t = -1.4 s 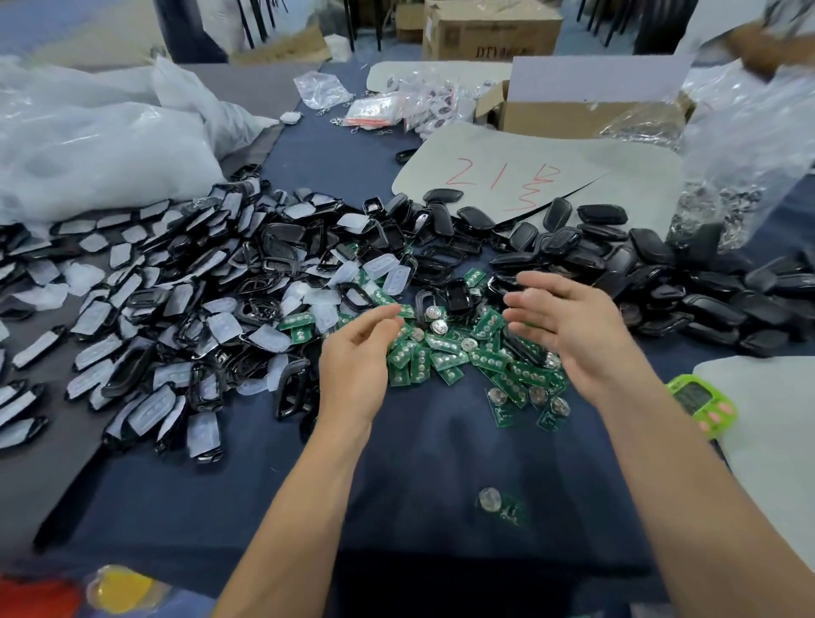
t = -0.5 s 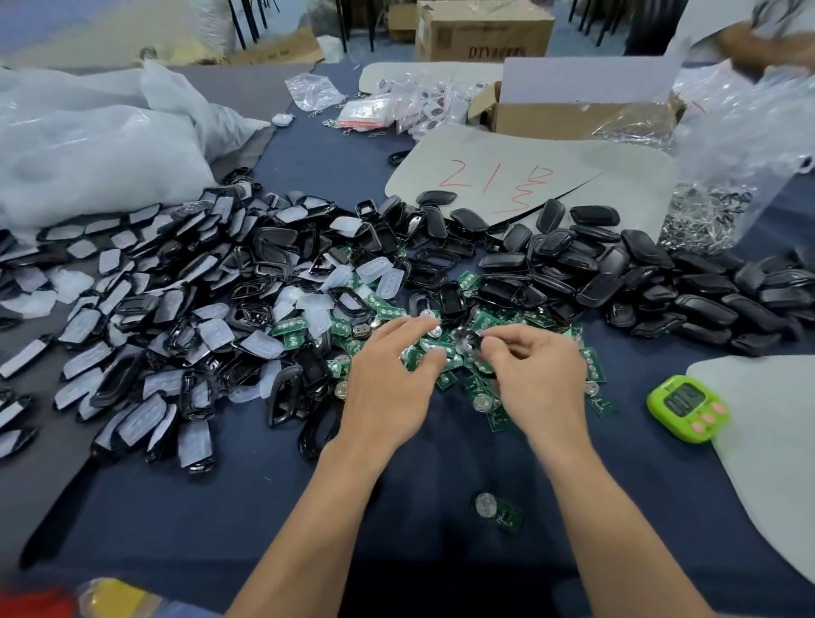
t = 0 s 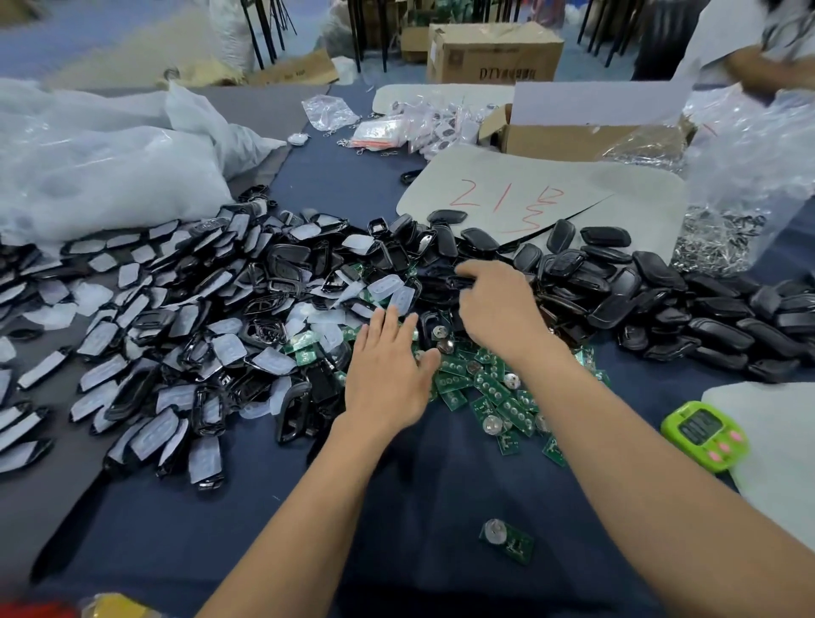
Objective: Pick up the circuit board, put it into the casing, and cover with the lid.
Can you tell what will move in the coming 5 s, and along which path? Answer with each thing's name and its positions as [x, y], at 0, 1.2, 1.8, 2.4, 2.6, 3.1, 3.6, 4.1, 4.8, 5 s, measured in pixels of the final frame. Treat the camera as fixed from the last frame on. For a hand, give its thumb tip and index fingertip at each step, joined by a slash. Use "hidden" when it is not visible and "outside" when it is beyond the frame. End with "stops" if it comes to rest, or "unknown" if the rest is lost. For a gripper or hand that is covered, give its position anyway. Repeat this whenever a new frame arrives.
black key fob casing: hidden [400, 318] [414, 306] [421, 311] [425, 315] [430, 331] [436, 328] [435, 332] stops
green circuit board: hidden hidden [461, 317] [457, 303] [456, 304] [437, 330] [453, 302] [456, 310] [441, 338] [441, 339]
left hand: [432, 342]/[409, 306] [400, 318]/[397, 299] [403, 327]/[400, 297] [408, 327]/[410, 313] [407, 332]/[418, 316] [414, 338]/[429, 320] [412, 338]/[427, 320] [414, 338]/[426, 320] [421, 343]/[445, 329] [425, 343]/[447, 330]
right hand: [470, 293]/[458, 267] [446, 323]/[440, 329] [467, 318]/[466, 311] [467, 295]/[473, 300] [460, 313]/[472, 295] [445, 325]/[443, 313] [459, 309]/[466, 302] [466, 315]/[470, 303] [450, 321]/[445, 321] [449, 321]/[444, 321]

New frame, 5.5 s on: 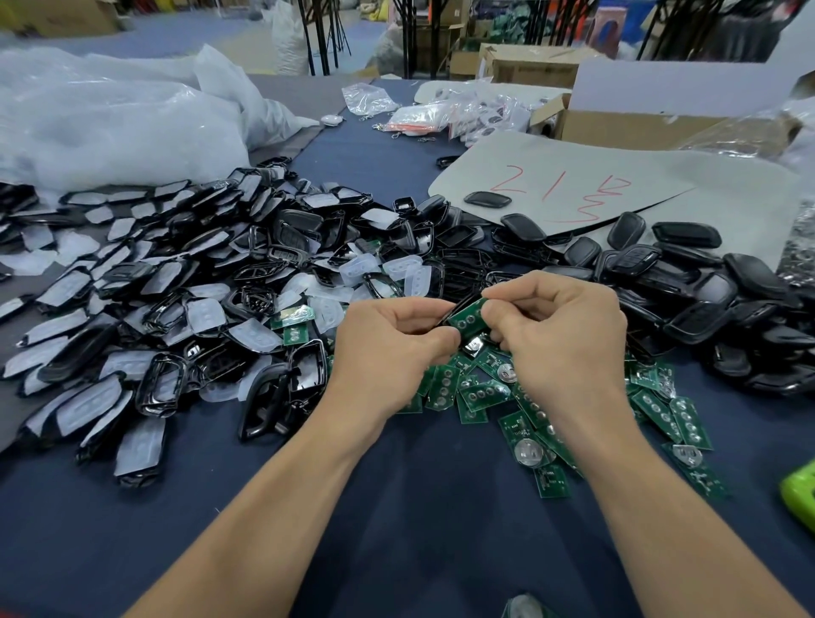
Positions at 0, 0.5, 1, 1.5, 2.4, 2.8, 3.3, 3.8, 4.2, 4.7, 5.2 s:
black key fob casing: [458, 315] [457, 317] [455, 310] [442, 316] [129, 222] [106, 242] [243, 267] [283, 276] [292, 271] [316, 289] [309, 288]
green circuit board: [469, 320] [466, 327] [460, 319] [446, 324] [126, 218] [100, 235] [244, 259] [283, 271] [294, 271] [318, 286] [310, 284]
black lid with grey button pad: hidden hidden hidden hidden hidden hidden [334, 257] [366, 282] [367, 286] [355, 298] [336, 292]
left hand: [463, 333]/[467, 307] [454, 341]/[469, 309] [447, 331]/[459, 303] [445, 334]/[469, 305] [160, 248]/[146, 233] [138, 256]/[128, 248] [261, 280]/[248, 265] [306, 300]/[317, 289] [314, 296]/[326, 273] [335, 308]/[352, 276] [334, 308]/[349, 280]
right hand: [483, 304]/[480, 286] [480, 310]/[476, 298] [468, 306]/[483, 278] [456, 322]/[459, 315] [229, 267]/[213, 276] [193, 256]/[190, 272] [342, 262]/[345, 265] [377, 287]/[368, 281] [376, 289]/[370, 284] [366, 296]/[357, 289] [333, 311]/[325, 268]

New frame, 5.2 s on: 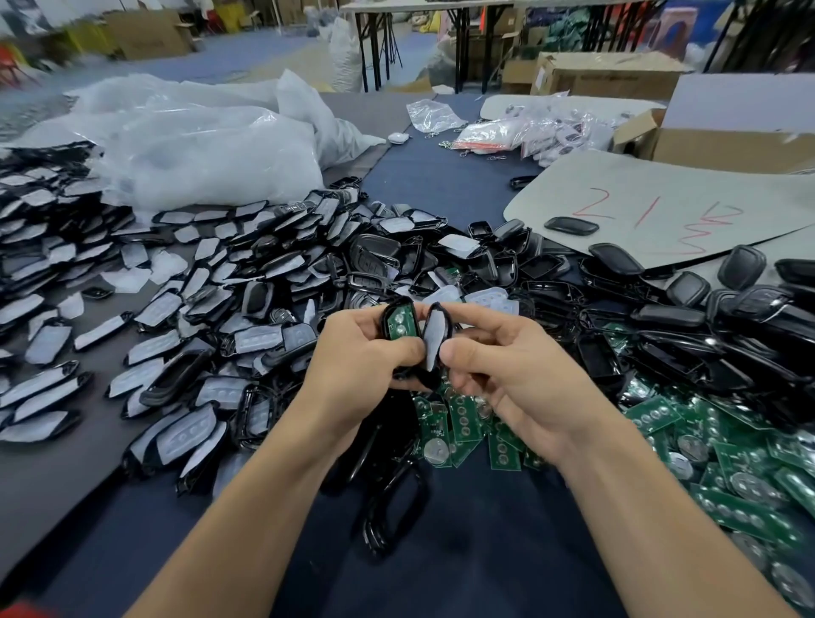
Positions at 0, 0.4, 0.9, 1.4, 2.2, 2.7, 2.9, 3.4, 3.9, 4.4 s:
black key fob casing: [400, 326] [394, 320] [382, 336] [419, 340] [427, 342] [427, 342] [428, 351] [436, 334] [445, 346] [442, 333]
green circuit board: [401, 322] [397, 316] [383, 339] [422, 340] [429, 335] hidden hidden hidden hidden hidden
black lid with grey button pad: [436, 338] [437, 334] [449, 338] [464, 328] [449, 340] [438, 341] [433, 346] [440, 329] [445, 341] [442, 329]
left hand: [423, 347]/[443, 321] [412, 338]/[429, 307] [383, 326]/[417, 324] [415, 338]/[434, 318] [449, 351]/[454, 332] [441, 340]/[446, 334] [436, 343]/[443, 330] [433, 328]/[442, 308] [423, 330]/[433, 316] [420, 322]/[428, 304]
right hand: [431, 357]/[426, 312] [437, 341]/[430, 336] [457, 345]/[444, 339] [467, 328]/[459, 323] [449, 347]/[438, 343] [432, 354]/[428, 352] [439, 360]/[425, 331] [431, 351]/[438, 314] [446, 360]/[437, 312] [465, 330]/[458, 312]

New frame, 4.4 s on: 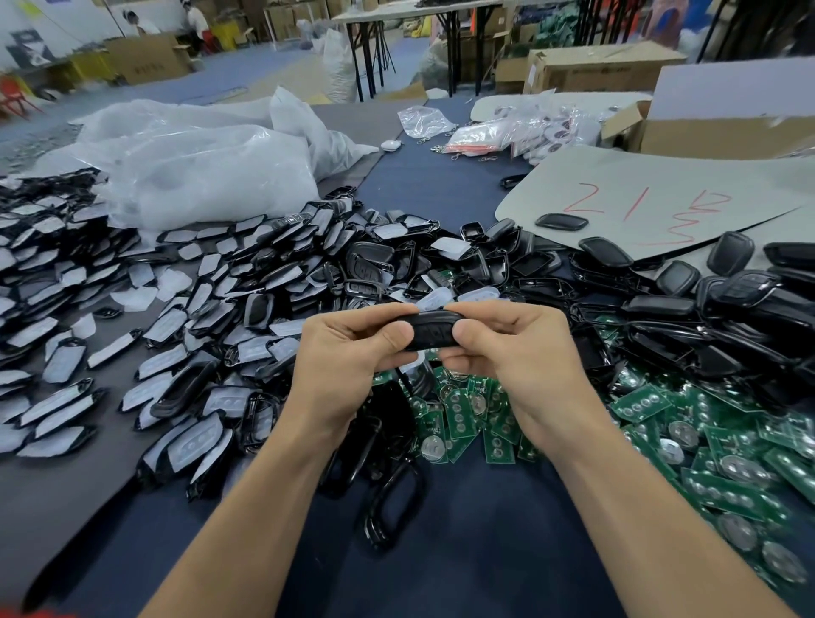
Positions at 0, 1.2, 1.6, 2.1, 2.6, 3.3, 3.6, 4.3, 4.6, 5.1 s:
black key fob casing: [433, 333] [437, 338] [430, 344] [435, 343] [432, 339] [439, 348] [436, 350] [438, 346] [432, 340] [441, 332]
black lid with grey button pad: [433, 329] [437, 333] [431, 339] [465, 317] [483, 315] [445, 326] [437, 336] [438, 341] [432, 335] [441, 327]
left hand: [411, 324]/[417, 306] [428, 345]/[432, 314] [424, 345]/[428, 323] [415, 327]/[416, 314] [414, 320]/[418, 309] [424, 336]/[421, 319] [421, 337]/[419, 326] [414, 326]/[426, 318] [413, 329]/[423, 313] [421, 329]/[426, 309]
right hand: [456, 329]/[448, 312] [450, 355]/[439, 312] [445, 347]/[421, 314] [475, 319]/[452, 327] [476, 319]/[468, 323] [454, 327]/[447, 321] [444, 340]/[425, 324] [436, 359]/[414, 315] [444, 336]/[434, 323] [445, 350]/[444, 321]

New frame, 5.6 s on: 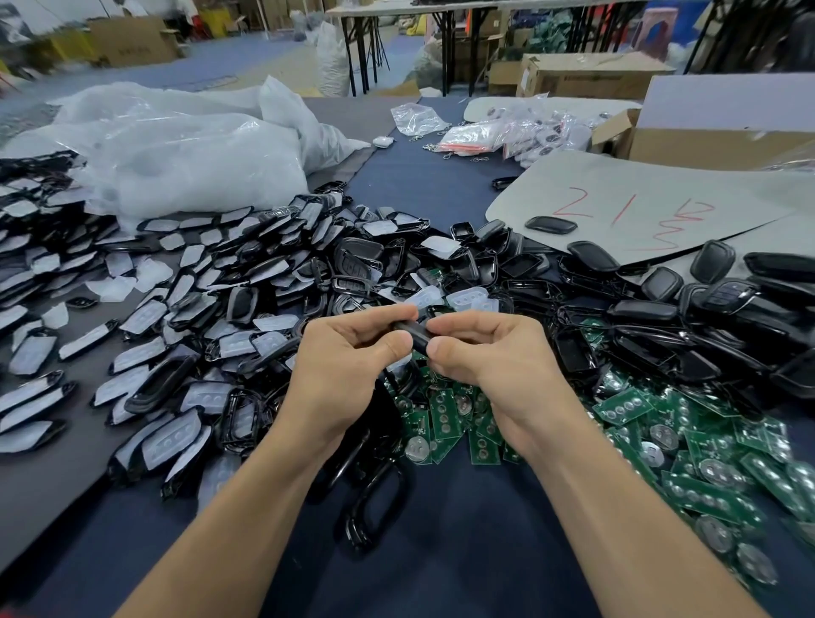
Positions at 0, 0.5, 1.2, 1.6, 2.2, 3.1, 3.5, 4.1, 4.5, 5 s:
left hand: [405, 339]/[414, 310] [403, 334]/[407, 305] [408, 338]/[416, 308] [410, 337]/[420, 306] [412, 340]/[412, 310] [406, 335]/[408, 308] [403, 330]/[403, 299] [405, 322]/[407, 303] [422, 346]/[410, 303] [415, 354]/[404, 304]
right hand: [424, 350]/[428, 333] [415, 347]/[408, 338] [416, 359]/[408, 343] [419, 358]/[414, 336] [420, 355]/[403, 339] [432, 364]/[406, 345] [426, 344]/[414, 324] [447, 320]/[418, 322] [425, 351]/[422, 313] [422, 346]/[418, 313]

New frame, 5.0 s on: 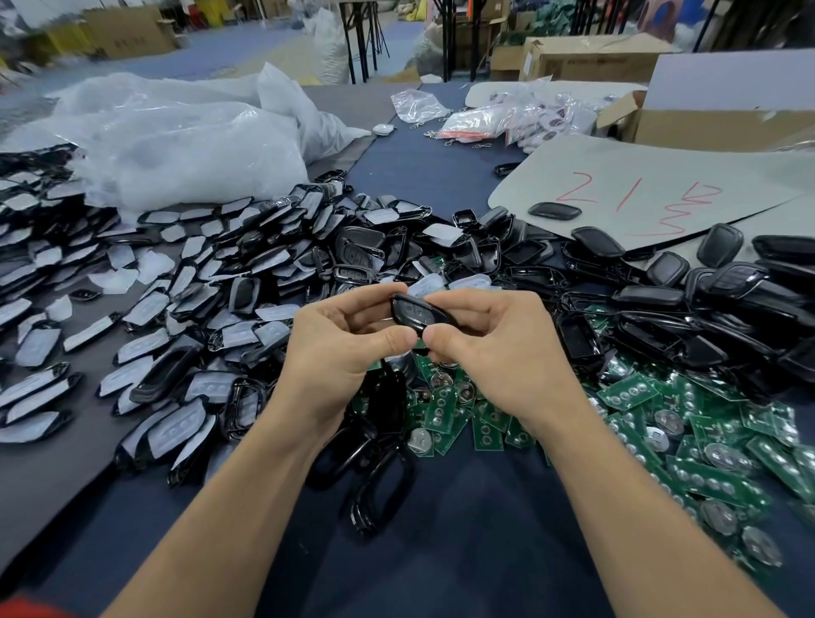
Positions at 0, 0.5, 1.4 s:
black key fob casing: [423, 317] [425, 336] [404, 325]
black lid with grey button pad: [423, 313] [425, 332] [406, 323]
left hand: [417, 340]/[406, 291] [402, 312]/[413, 303] [385, 291]/[426, 304]
right hand: [424, 333]/[421, 300] [434, 320]/[420, 314] [411, 324]/[399, 313]

